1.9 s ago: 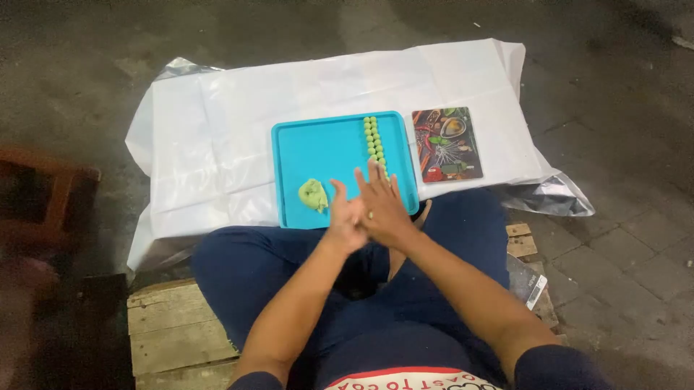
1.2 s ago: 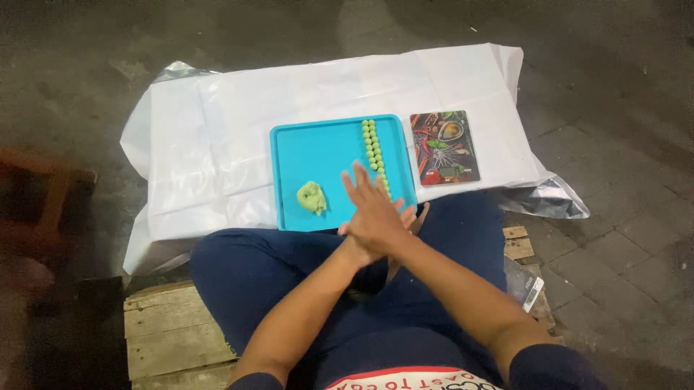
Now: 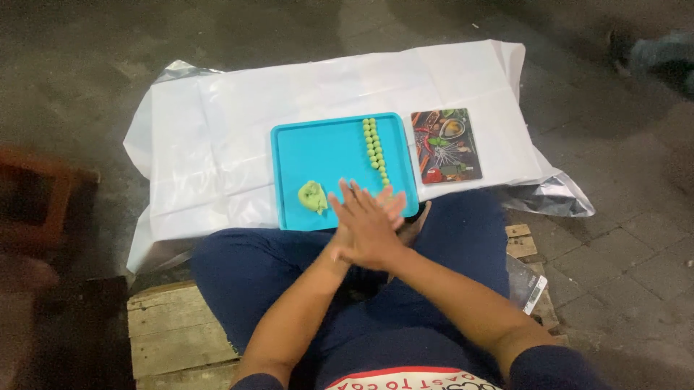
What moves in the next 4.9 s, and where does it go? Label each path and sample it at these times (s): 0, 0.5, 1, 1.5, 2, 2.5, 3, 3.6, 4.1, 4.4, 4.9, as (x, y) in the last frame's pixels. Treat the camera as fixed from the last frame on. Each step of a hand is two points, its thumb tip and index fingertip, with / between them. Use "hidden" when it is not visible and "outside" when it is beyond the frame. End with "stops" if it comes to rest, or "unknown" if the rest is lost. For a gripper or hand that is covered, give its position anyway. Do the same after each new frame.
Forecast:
left hand: (320, 259)/(332, 193) (317, 238)/(332, 177) (326, 231)/(335, 178) (336, 241)/(344, 184) (332, 217)/(360, 182) (351, 180)/(403, 189) (332, 192)/(379, 170) (342, 231)/(347, 178) (353, 200)/(385, 186) (320, 180)/(374, 171) (318, 189)/(363, 167)
right hand: (336, 252)/(339, 194) (331, 257)/(335, 192) (330, 258)/(334, 191) (342, 240)/(349, 180) (338, 233)/(350, 174) (351, 222)/(358, 169) (344, 234)/(355, 171) (339, 244)/(346, 181) (340, 233)/(352, 172) (340, 259)/(340, 198) (337, 260)/(336, 201)

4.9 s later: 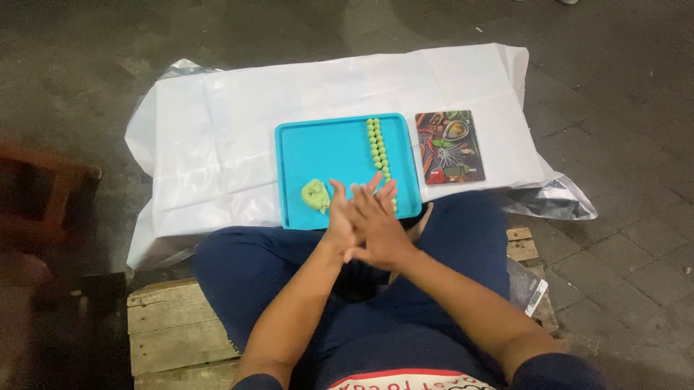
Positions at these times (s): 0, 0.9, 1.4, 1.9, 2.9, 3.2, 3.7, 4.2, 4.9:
left hand: (323, 187)/(368, 166) (333, 234)/(350, 171) (335, 217)/(369, 179) (351, 208)/(375, 179) (342, 197)/(386, 185) (326, 194)/(363, 166) (321, 209)/(355, 163) (330, 242)/(346, 174) (334, 239)/(340, 188)
right hand: (340, 259)/(340, 200) (337, 248)/(345, 184) (344, 234)/(355, 176) (346, 233)/(358, 173) (347, 234)/(359, 174) (338, 275)/(335, 206) (335, 275)/(333, 204) (337, 260)/(341, 189) (342, 263)/(344, 195)

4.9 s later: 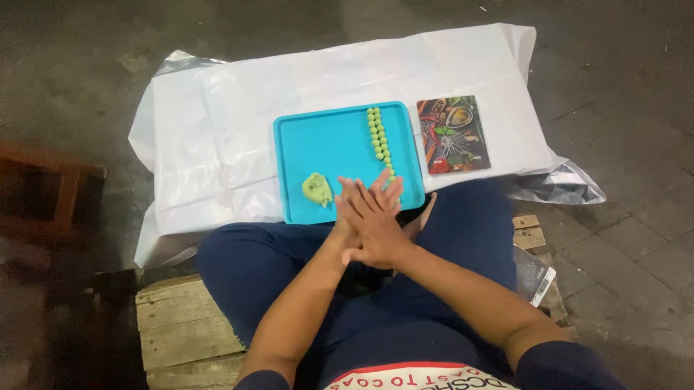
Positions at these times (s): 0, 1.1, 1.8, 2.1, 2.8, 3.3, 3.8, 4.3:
left hand: (335, 234)/(340, 182) (324, 199)/(366, 163) (334, 178)/(387, 172) (333, 243)/(348, 179) (332, 176)/(388, 171) (335, 174)/(389, 170) (347, 189)/(374, 166) (319, 171)/(373, 160)
right hand: (344, 257)/(345, 189) (343, 270)/(338, 199) (353, 241)/(360, 177) (346, 255)/(349, 192) (348, 236)/(356, 178) (345, 238)/(350, 181) (356, 229)/(358, 158) (383, 199)/(371, 164)

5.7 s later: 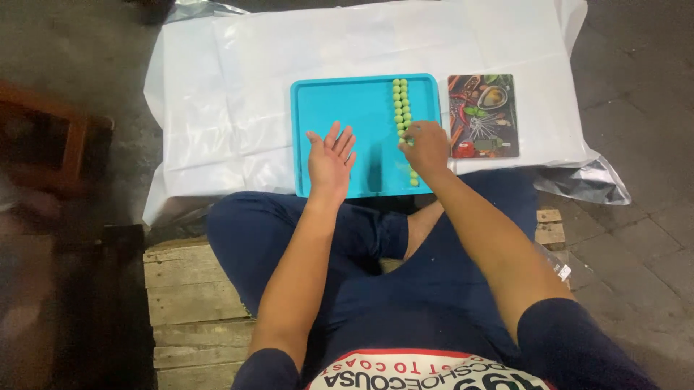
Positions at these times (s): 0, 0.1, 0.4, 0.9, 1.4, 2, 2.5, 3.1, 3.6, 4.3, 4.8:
large green dough lump: (333, 163) (333, 163) (333, 163) (333, 163) (333, 163) (333, 163) (333, 160) (395, 190) (414, 213) (402, 214) (378, 224)
left hand: (307, 133)/(337, 123) (306, 133)/(335, 123) (314, 131)/(332, 125) (357, 163)/(336, 145) (401, 205)/(395, 187) (361, 181)/(352, 147) (342, 172)/(337, 149) (402, 190)/(399, 177) (433, 229)/(415, 181) (419, 203)/(410, 205) (380, 172)/(391, 197)
right hand: (402, 144)/(407, 139) (401, 143)/(407, 140) (398, 146)/(405, 140) (364, 251)/(367, 226) (380, 253)/(383, 248) (369, 251)/(373, 224) (370, 249)/(369, 222) (429, 175)/(398, 173) (430, 192)/(428, 177) (451, 188)/(389, 192) (351, 231)/(377, 175)

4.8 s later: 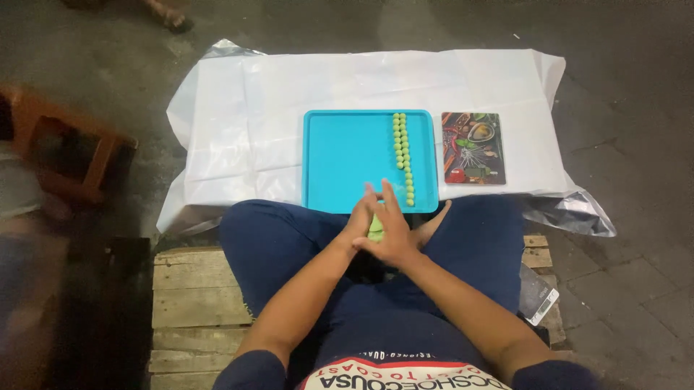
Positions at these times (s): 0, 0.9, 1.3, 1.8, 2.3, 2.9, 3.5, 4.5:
large green dough lump: (375, 227) (374, 200) (359, 188) (368, 191) (369, 191) (355, 183) (353, 181) (337, 173)
small green dough piece: hidden hidden hidden hidden (375, 192) (413, 201) (413, 200) (471, 151)
left hand: (379, 182)/(388, 207) (381, 184)/(384, 180) (377, 180)/(369, 195) (380, 194)/(371, 194) (375, 190)/(366, 195) (360, 196)/(347, 179) (351, 194)/(344, 179) (357, 190)/(332, 169)
right hand: (350, 238)/(376, 188) (369, 191)/(384, 162) (377, 195)/(385, 167) (373, 197)/(377, 185) (377, 198)/(377, 192) (410, 210)/(415, 194) (415, 199)/(412, 193) (450, 178)/(453, 177)

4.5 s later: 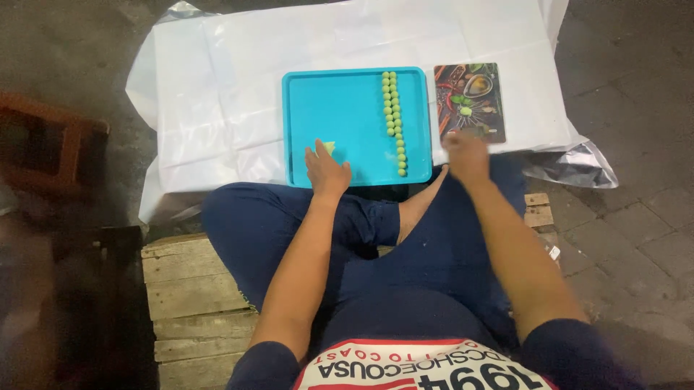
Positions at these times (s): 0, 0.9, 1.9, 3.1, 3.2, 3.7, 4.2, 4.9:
large green dough lump: (326, 152) (326, 152) (326, 152) (377, 169) (378, 171) (339, 150) (325, 152) (323, 163)
small green dough piece: (465, 110) (465, 110) (465, 110) (465, 110) (465, 110) (465, 110) (466, 110) (393, 165)
left hand: (345, 164)/(317, 144) (349, 166)/(321, 142) (347, 165)/(317, 142) (380, 176)/(378, 165) (382, 176)/(379, 165) (343, 154)/(337, 150) (334, 154)/(310, 145) (389, 166)/(390, 154)
right hand: (445, 142)/(447, 141) (407, 182)/(412, 185) (423, 154)/(428, 154) (389, 171)/(388, 163) (388, 171)/(388, 163) (409, 152)/(410, 150) (460, 116)/(471, 110) (394, 166)/(397, 159)

